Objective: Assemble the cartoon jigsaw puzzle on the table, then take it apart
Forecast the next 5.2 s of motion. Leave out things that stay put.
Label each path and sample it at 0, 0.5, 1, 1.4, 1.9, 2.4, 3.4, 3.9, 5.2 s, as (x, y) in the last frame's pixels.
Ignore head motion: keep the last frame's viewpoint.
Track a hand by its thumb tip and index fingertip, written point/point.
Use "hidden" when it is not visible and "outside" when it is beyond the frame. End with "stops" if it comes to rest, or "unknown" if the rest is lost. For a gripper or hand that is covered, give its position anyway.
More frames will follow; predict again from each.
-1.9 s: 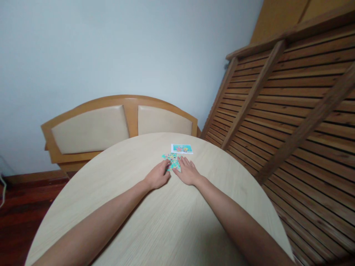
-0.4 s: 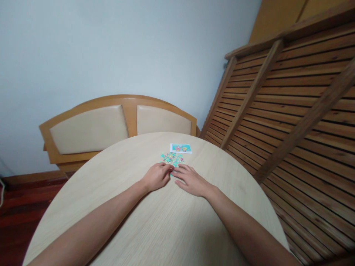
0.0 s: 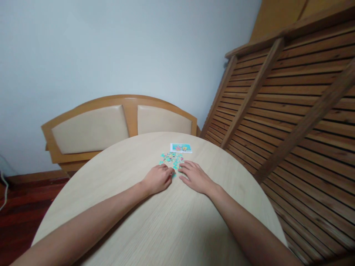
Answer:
pink puzzle piece: hidden hidden hidden hidden hidden hidden (174, 175) (167, 186) (170, 189)
left hand: (170, 178)/(173, 176) (167, 184)/(172, 181) (167, 190)/(176, 188) (167, 194)/(176, 193) (164, 192)/(177, 191) (166, 191)/(177, 190) (166, 179)/(170, 174) (168, 187)/(168, 183) (171, 192)/(171, 190)
right hand: (180, 178)/(176, 172) (184, 178)/(180, 175) (183, 178)/(179, 171) (180, 179)/(177, 171) (176, 181)/(170, 171) (181, 169)/(180, 161) (178, 183)/(173, 170) (174, 187)/(170, 183) (173, 186)/(172, 186)

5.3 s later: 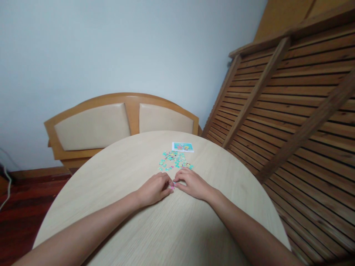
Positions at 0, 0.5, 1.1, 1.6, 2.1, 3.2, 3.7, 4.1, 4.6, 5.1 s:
pink and teal puzzle piece: (170, 168) (170, 168) (170, 168) (171, 167) (178, 179) (174, 184) (172, 181) (171, 182) stops
left hand: (172, 190)/(172, 188) (174, 190)/(172, 190) (173, 191)/(175, 192) (169, 195)/(175, 193) (169, 192)/(175, 194) (171, 183)/(172, 184) (172, 176)/(172, 180) (169, 180)/(172, 181) (167, 181)/(172, 183) (170, 187)/(173, 183)
right hand: (174, 184)/(174, 185) (174, 185)/(174, 186) (176, 186)/(173, 185) (175, 173)/(170, 168) (180, 179)/(178, 180) (182, 184)/(179, 183) (170, 178)/(171, 178) (173, 191)/(173, 181) (174, 192)/(174, 185) (174, 192)/(174, 185)

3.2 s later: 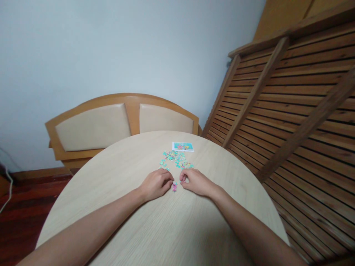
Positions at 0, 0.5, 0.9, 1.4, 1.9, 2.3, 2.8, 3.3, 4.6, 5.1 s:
right hand: (183, 183)/(179, 182) (170, 177)/(172, 177) (174, 190)/(173, 180) (175, 191)/(175, 184) (175, 191)/(175, 184) (175, 191)/(175, 184) (175, 189)/(175, 184) (184, 172)/(181, 165) (184, 174)/(182, 169) (185, 176)/(184, 173)

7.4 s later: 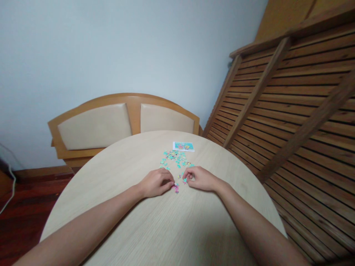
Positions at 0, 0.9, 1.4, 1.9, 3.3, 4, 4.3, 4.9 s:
light pink puzzle piece: (167, 156) (167, 156) (167, 154) (166, 154) (173, 186) (173, 188) stops
left hand: (173, 183)/(174, 185) (160, 160)/(161, 158) (167, 156)/(166, 154) (167, 156)/(168, 153) (176, 187)/(174, 188) (175, 189)/(173, 191) (173, 183)/(173, 186) (167, 196)/(177, 191)
right hand: (190, 182)/(183, 181) (194, 182)/(187, 183) (194, 184)/(187, 183) (194, 184)/(187, 183) (177, 192)/(176, 187) (177, 191)/(176, 188) (180, 188)/(176, 183) (193, 172)/(189, 170)

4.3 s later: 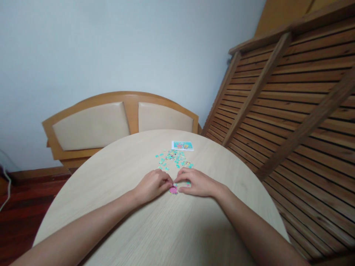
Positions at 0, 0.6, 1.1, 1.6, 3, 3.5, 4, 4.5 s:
green patterned puzzle piece: (179, 176) (179, 176) (179, 176) (179, 183) (173, 190) (172, 192) stops
left hand: (171, 184)/(171, 187) (166, 197)/(176, 192) stops
right hand: (179, 188)/(175, 184) (193, 172)/(189, 170) (181, 178)/(177, 175) (181, 183)/(181, 183) (173, 196)/(172, 190) (177, 192)/(178, 198) (190, 184)/(187, 181) (191, 187)/(187, 182)

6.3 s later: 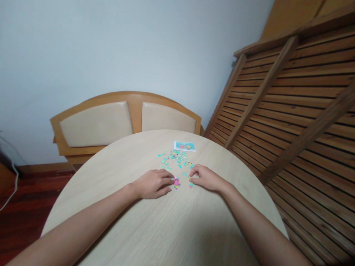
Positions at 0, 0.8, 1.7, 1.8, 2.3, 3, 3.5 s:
pink and purple puzzle piece: (177, 181) (177, 179) (177, 179) (177, 179) (176, 179) (178, 183) (180, 188)
pink puzzle piece: (178, 184) (178, 181) (178, 181) (178, 181) (178, 181) (179, 186) (181, 191)
green patterned puzzle piece: (176, 188) (176, 188) (176, 188) (176, 188) (176, 188) (177, 190) (178, 196)
yellow-green puzzle piece: (187, 179) (181, 183) (180, 184) (180, 183) (180, 184) (180, 189) (181, 195)
left hand: (170, 191)/(177, 185) (171, 190)/(177, 183) (171, 190)/(177, 183) (171, 190)/(177, 183) (171, 190)/(177, 183) (172, 196)/(180, 187) (173, 198)/(182, 193)
right hand: (191, 180)/(190, 177) (183, 185)/(183, 181) (182, 185)/(183, 183) (182, 186)/(183, 184) (183, 187)/(179, 184) (195, 170)/(192, 164) (193, 170)/(191, 165)

